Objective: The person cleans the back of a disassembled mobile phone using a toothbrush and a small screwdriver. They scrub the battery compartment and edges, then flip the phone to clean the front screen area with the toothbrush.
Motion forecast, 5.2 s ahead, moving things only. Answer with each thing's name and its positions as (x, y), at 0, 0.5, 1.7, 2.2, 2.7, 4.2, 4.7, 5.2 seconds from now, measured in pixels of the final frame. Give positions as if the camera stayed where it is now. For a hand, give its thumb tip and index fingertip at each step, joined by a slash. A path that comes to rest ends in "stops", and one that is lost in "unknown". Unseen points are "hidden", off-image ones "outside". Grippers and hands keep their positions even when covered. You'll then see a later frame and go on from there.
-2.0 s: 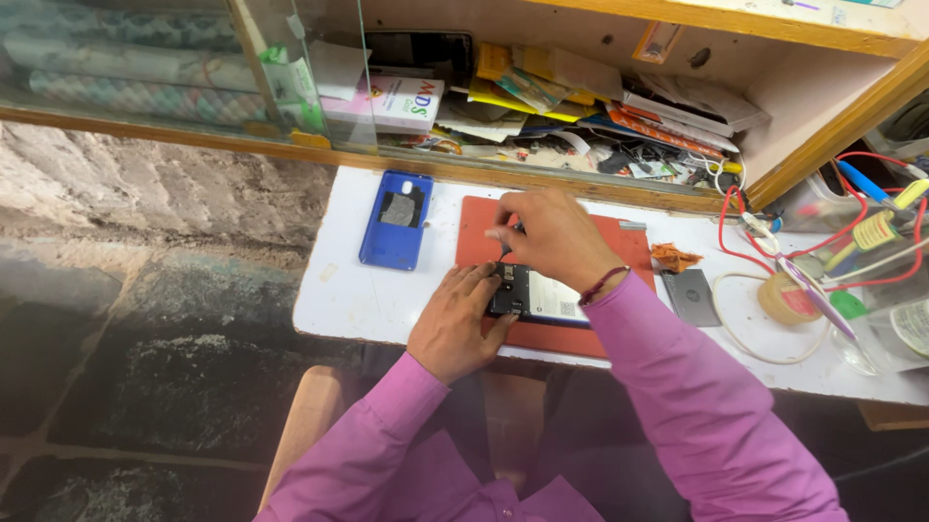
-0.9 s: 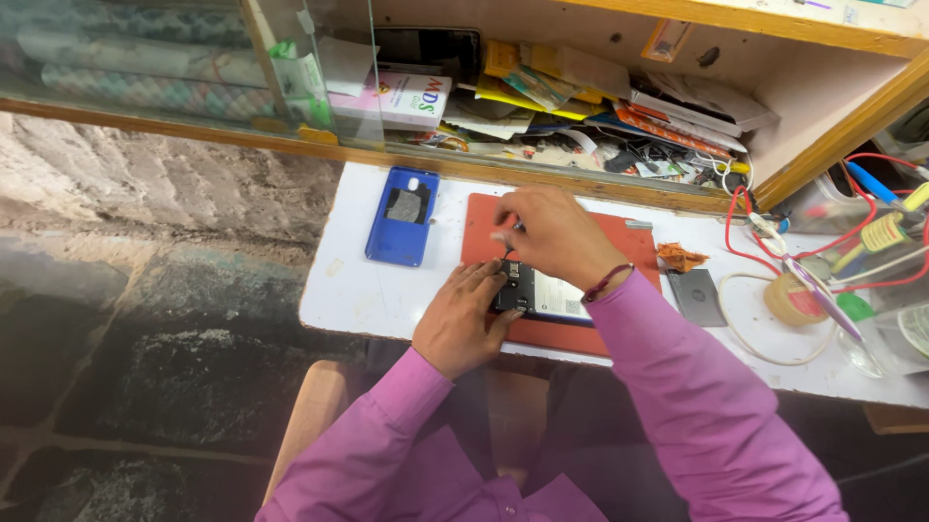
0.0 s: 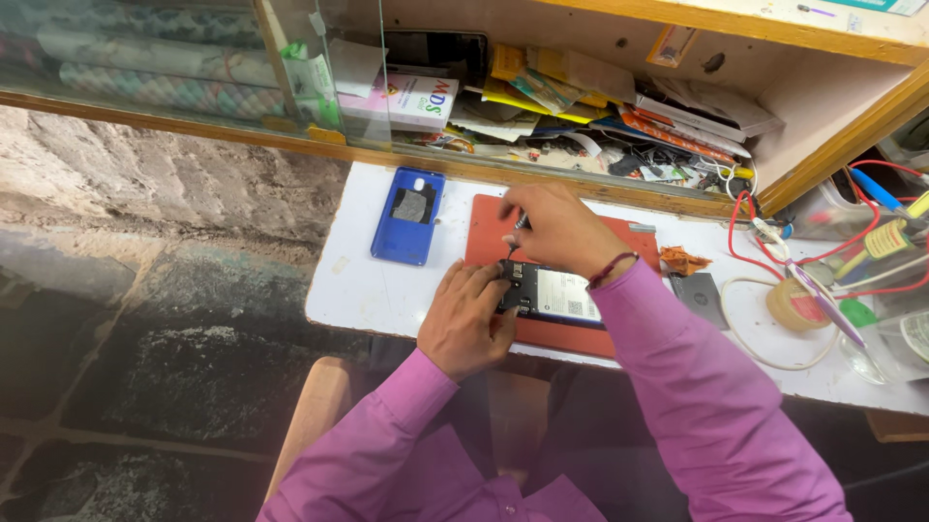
small silver screwdriver: (518, 229) (522, 231) (590, 240) (697, 300) (698, 307) (697, 297) stops
left hand: (510, 312)/(505, 285) (553, 469)/(554, 461) (506, 317)/(491, 267) (508, 321)/(500, 255) stops
right hand: (505, 237)/(507, 217) (508, 238)/(513, 221) (579, 243)/(588, 232) (682, 305)/(691, 295) (675, 303)/(686, 294) (688, 301)/(695, 294) (689, 302)/(697, 294) (705, 305)/(717, 298)

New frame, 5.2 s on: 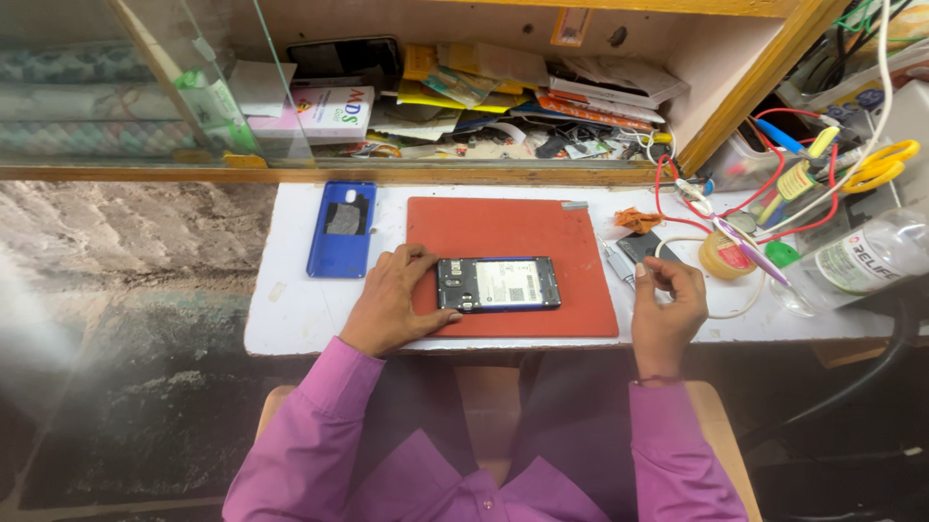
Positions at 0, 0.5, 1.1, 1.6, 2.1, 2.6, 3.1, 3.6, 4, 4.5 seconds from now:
smartphone with back cover removed: (498, 284) (498, 283) (496, 283) (495, 282) (497, 282) (495, 282) (500, 235) (470, 225) (468, 237) (472, 233)
small silver screwdriver: (623, 270) (623, 270) (623, 270) (623, 270) (623, 270) (623, 270) (623, 278) (618, 282) (565, 290) (505, 260)
purple and white toothbrush: (736, 236) (728, 227) (526, 315) (510, 332) (509, 327) (622, 253) (612, 243) stops
left hand: (456, 318)/(434, 256) (452, 315)/(438, 252) (453, 314)/(450, 270) (454, 314)/(451, 270) (454, 312)/(450, 266) (477, 317)/(458, 250) (500, 288)/(460, 233) (456, 260)/(450, 241) (454, 273)/(453, 248) (458, 270)/(456, 244)
right hand: (640, 272)/(649, 263) (745, 241)/(748, 230) (554, 353)/(546, 323) (527, 368)/(522, 338) (524, 348)/(520, 324) (631, 272)/(635, 252) (615, 287)/(627, 269) (615, 288)/(619, 275) (553, 290)/(553, 281) (510, 264)/(503, 249)

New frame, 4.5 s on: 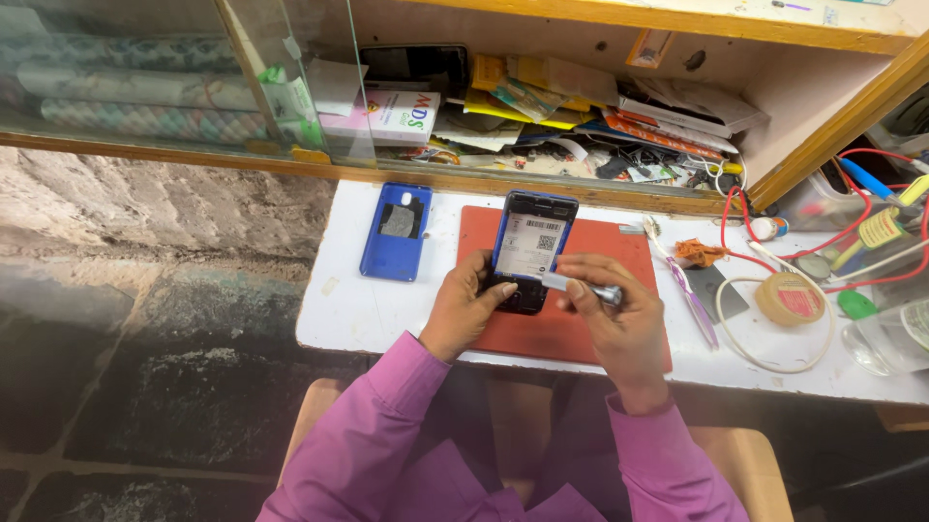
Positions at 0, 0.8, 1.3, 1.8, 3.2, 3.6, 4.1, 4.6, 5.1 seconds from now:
small silver screwdriver: (575, 286) (550, 289) (573, 288) stops
right hand: (571, 287)/(565, 271) (517, 293)/(524, 270) (539, 293)/(547, 272) stops

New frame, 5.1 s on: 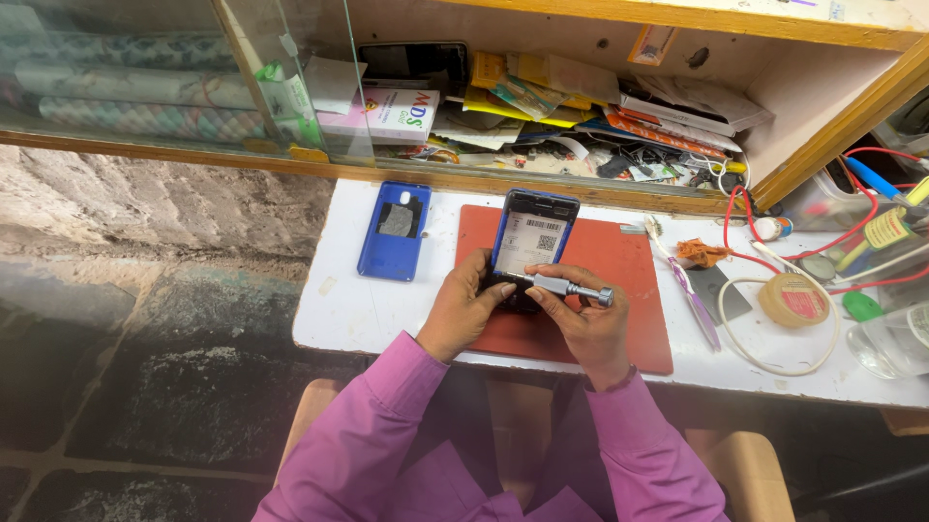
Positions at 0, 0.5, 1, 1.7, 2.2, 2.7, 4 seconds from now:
small silver screwdriver: (566, 287) (565, 287) (565, 288) (568, 287) (571, 290) (571, 290) (666, 308)
right hand: (533, 292)/(539, 271) (533, 293)/(537, 272) (532, 293)/(536, 272) (536, 292)/(541, 271) (539, 293)/(545, 271) (539, 293)/(546, 272) (694, 289)/(697, 285)

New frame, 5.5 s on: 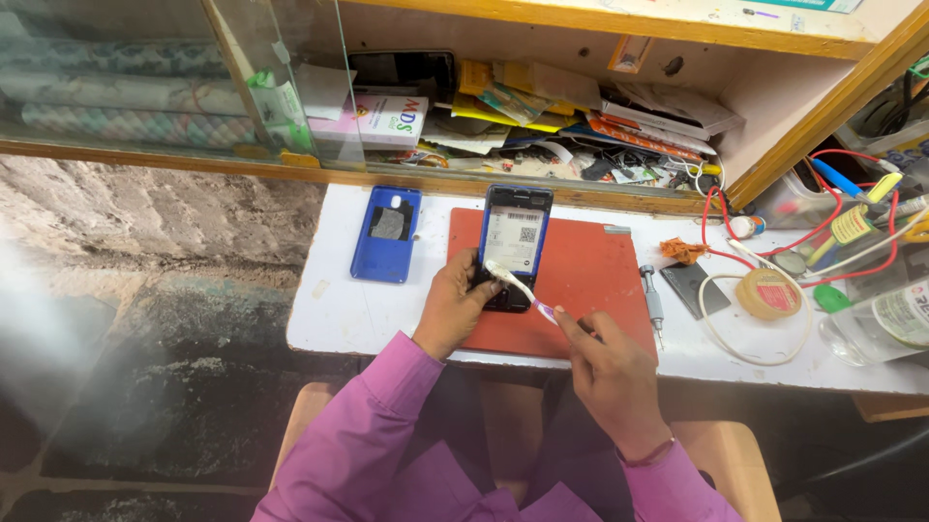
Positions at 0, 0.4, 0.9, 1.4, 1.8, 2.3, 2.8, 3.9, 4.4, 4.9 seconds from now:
smartphone with back cover removed: (512, 246) (514, 247) (516, 244) (514, 247) (517, 246) (512, 245) (508, 246) (535, 251) (549, 256) (552, 255)
purple and white toothbrush: (547, 310) (548, 310) (584, 314) (560, 252) (600, 256) (588, 269) (580, 259) (675, 277) (681, 292) (681, 292)
left hand: (499, 284)/(502, 257) (500, 285)/(502, 259) (500, 282)/(501, 257) (500, 284)/(503, 258) (501, 284)/(503, 259) (500, 283)/(500, 260) (500, 287)/(498, 266) (542, 254)/(543, 235) (552, 257)/(562, 241) (559, 257)/(561, 250)
right hand: (576, 342)/(557, 310) (578, 343)/(559, 310) (616, 355)/(596, 319) (588, 283)/(571, 255) (627, 282)/(613, 259) (610, 302)/(609, 272) (593, 300)/(592, 257) (679, 299)/(682, 285) (666, 313)/(671, 301) (737, 235)/(737, 224)

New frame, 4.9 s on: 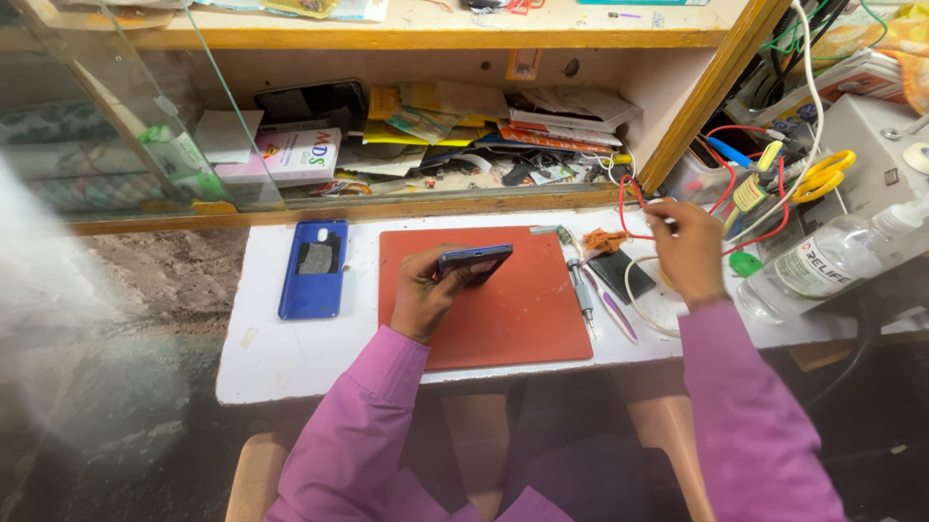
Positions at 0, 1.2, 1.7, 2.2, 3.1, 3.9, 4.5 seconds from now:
black, red and green cable: hidden hidden (666, 142) (578, 180) stops
right hand: (651, 218)/(650, 208) (640, 215)/(639, 210) (606, 222)/(597, 202) (501, 270)/(492, 255) (489, 269)/(474, 254) (491, 257)/(489, 249) (489, 257)/(488, 249)

